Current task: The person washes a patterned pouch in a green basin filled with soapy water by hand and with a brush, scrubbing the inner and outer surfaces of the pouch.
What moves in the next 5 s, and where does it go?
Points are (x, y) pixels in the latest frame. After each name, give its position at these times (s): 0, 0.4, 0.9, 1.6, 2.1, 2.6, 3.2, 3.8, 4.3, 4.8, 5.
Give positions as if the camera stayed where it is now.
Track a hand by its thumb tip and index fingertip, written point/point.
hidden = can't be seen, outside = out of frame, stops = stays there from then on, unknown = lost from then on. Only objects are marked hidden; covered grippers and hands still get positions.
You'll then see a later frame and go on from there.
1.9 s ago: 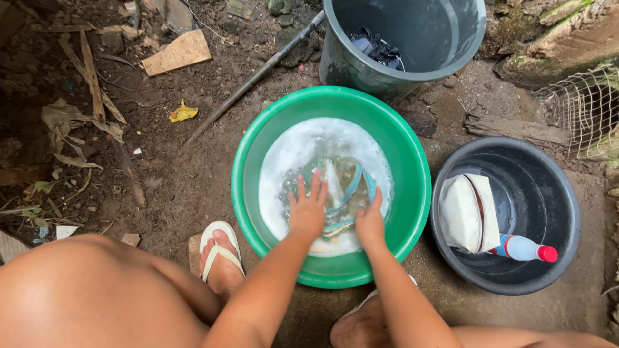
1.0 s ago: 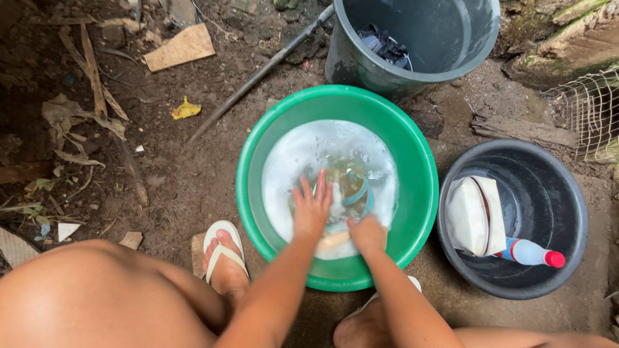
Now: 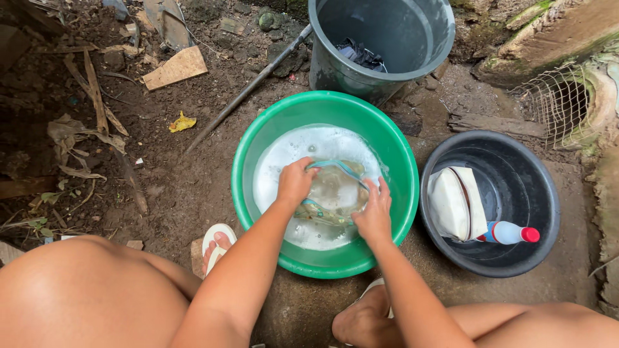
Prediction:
clear patterned pouch with blue zipper: (335, 193) (350, 189) (345, 155) (350, 175) (342, 186) (343, 202) (317, 200) (308, 208) (307, 208) (296, 200) (310, 195)
small cream scrub brush: hidden hidden hidden hidden (298, 188) (310, 162) (339, 206) hidden hidden hidden (327, 211)
left hand: (316, 170)/(315, 166) (339, 170)/(324, 152) (351, 187)/(342, 176) (313, 192)/(313, 181) (300, 204)/(293, 181) (309, 162)/(304, 159) (335, 218)/(339, 213) (335, 223)/(332, 216) (315, 197)/(300, 187) (323, 222)/(323, 205) (321, 233)/(328, 208)
right hand: (356, 216)/(366, 183) (371, 199)/(374, 180) (385, 177)/(377, 158) (374, 198)/(381, 186) (364, 223)/(365, 215) (354, 226)/(357, 210) (348, 229)/(352, 210) (336, 230)/(340, 215) (333, 235)/(334, 215) (333, 222)/(330, 209) (335, 209)/(337, 180)

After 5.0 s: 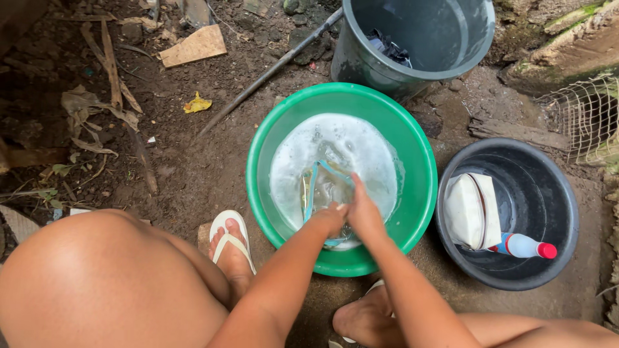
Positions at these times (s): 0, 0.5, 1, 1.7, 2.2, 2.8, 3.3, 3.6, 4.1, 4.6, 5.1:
clear patterned pouch with blue zipper: (326, 191) (350, 193) (360, 180) (362, 182) (357, 188) (349, 191) (348, 193) stops
small cream scrub brush: (340, 208) (354, 206) (377, 175) (382, 196) (382, 191) (366, 188) (362, 200) (362, 207) (357, 192) (364, 220) (373, 198)
left hand: (333, 230)/(342, 205) (363, 212)/(354, 200) (384, 185)/(384, 169) (386, 196)/(389, 178) (388, 190)/(386, 187) (373, 192)/(377, 179) (365, 204)/(367, 197) (358, 218)/(361, 206) (355, 202)/(352, 190) (365, 225)/(360, 221) (376, 207)/(377, 197)
right hand: (350, 209)/(355, 179) (378, 216)/(379, 181) (378, 213)/(389, 183) (376, 206)/(398, 185) (375, 216)/(387, 195) (366, 221)/(370, 196) (373, 218)/(379, 198) (366, 218)/(370, 198) (375, 205)/(374, 198) (393, 202)/(369, 203) (385, 204)/(377, 197)

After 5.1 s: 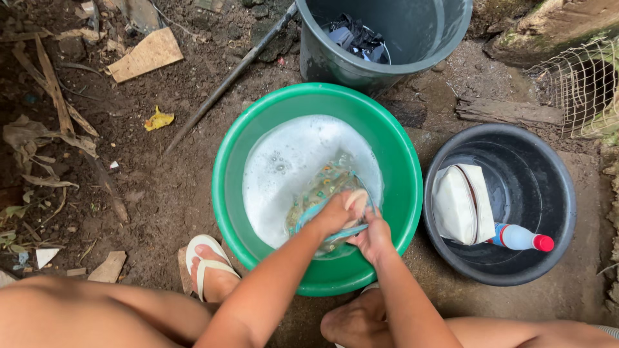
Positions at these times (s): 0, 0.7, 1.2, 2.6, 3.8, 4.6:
clear patterned pouch with blue zipper: (327, 203) (318, 202) (319, 203) (356, 209) (364, 217) (363, 230)
small cream scrub brush: (356, 202) (354, 181) (355, 189) (307, 171) (330, 177) (326, 174)
left hand: (360, 212)/(360, 201) (356, 195)/(358, 190) (355, 198)/(355, 185) (335, 193)/(309, 163) (330, 176)/(338, 175) (337, 194)/(343, 179)
right hand: (369, 209)/(360, 200) (361, 213)/(353, 205) (359, 214)/(349, 208) (393, 206)/(399, 183) (395, 211)/(395, 191) (410, 201)/(407, 209)

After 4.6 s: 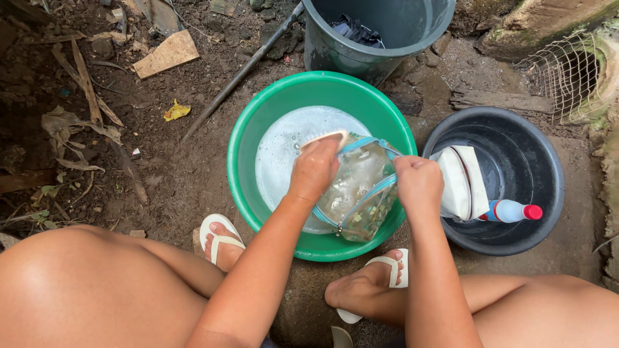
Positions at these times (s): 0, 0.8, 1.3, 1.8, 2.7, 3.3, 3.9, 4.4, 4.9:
clear patterned pouch with blue zipper: (358, 189) (353, 206) (345, 172) (351, 167) (344, 166) (341, 168) (343, 166) (343, 169) (353, 166)
small cream scrub brush: (325, 139) (313, 154) (300, 130) (317, 134) hidden hidden hidden hidden (353, 189)
left hand: (335, 158)/(340, 143) (319, 167)/(318, 158) (313, 149)/(308, 137) (330, 156)/(328, 138) (341, 179)/(337, 179) (334, 176)/(332, 171) (335, 177)/(336, 168) (339, 185)/(337, 176) (359, 189)/(348, 171)
right hand: (399, 158)/(398, 168) (371, 163)/(372, 165) (370, 165)/(372, 152) (372, 181)/(378, 162) (371, 189)/(373, 170) (353, 202)/(353, 187) (352, 199)/(351, 188) (361, 191)/(357, 183) (375, 180)/(359, 180)

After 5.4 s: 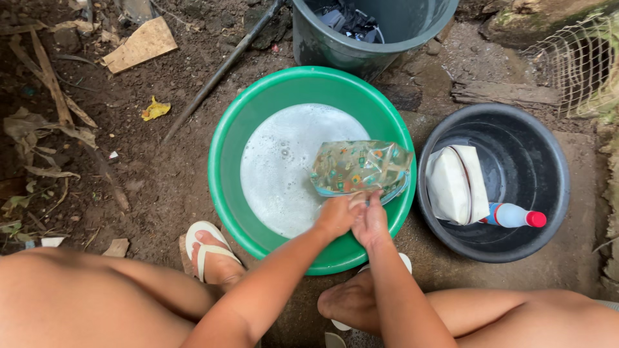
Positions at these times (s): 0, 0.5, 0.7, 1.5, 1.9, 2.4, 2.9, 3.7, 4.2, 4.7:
clear patterned pouch with blue zipper: (361, 170) (360, 171) (356, 171) (352, 171) (353, 171) (352, 169) (348, 177) (343, 183) stops
small cream scrub brush: (357, 201) (352, 201) (335, 197) (341, 203) (352, 203) (358, 201) (363, 204) (371, 208) stops
left hand: (360, 205)/(357, 198) (356, 207)/(352, 202) (342, 201)/(337, 186) (341, 204)/(344, 195) (344, 208)/(353, 198) (349, 210)/(358, 203) (334, 199)/(333, 189) (362, 217)/(371, 202) (364, 216)/(372, 204) (357, 217)/(367, 207)
right hand: (379, 186)/(358, 188) (373, 187)/(351, 186) (372, 190)/(353, 187) (362, 192)/(348, 195) (366, 186)/(342, 193) (363, 189)/(346, 193) (379, 183)/(385, 171) (378, 188)/(362, 183) (380, 187)/(366, 185) (378, 187)/(361, 181)

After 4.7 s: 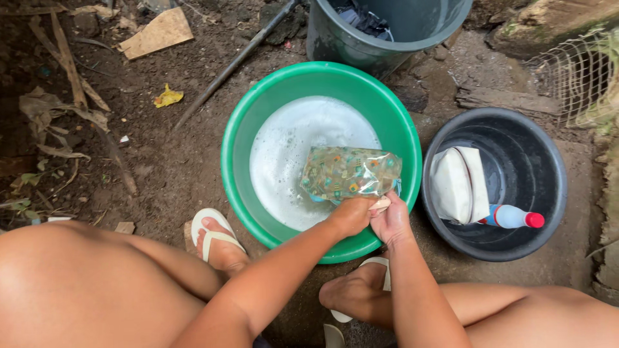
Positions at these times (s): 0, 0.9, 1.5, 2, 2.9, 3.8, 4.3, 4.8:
clear patterned pouch with blue zipper: (351, 175) (348, 177) (344, 179) (340, 176) (318, 187) (312, 197) stops
small cream scrub brush: (380, 204) (376, 202) (373, 202) (369, 198) (351, 189) stops
left hand: (364, 213)/(375, 204) (364, 210)/(370, 203) (361, 215)/(374, 201) (360, 209)/(372, 197) (354, 190)/(350, 184) (347, 192)/(348, 189) (351, 188)/(353, 187) (353, 192)/(359, 188)
right hand: (387, 184)/(371, 177) (390, 186)/(368, 180) (388, 183)/(360, 186) (384, 187)/(356, 192) (362, 192)/(360, 187) (356, 201)/(354, 188) (362, 195)/(352, 190) (364, 193)/(360, 198)

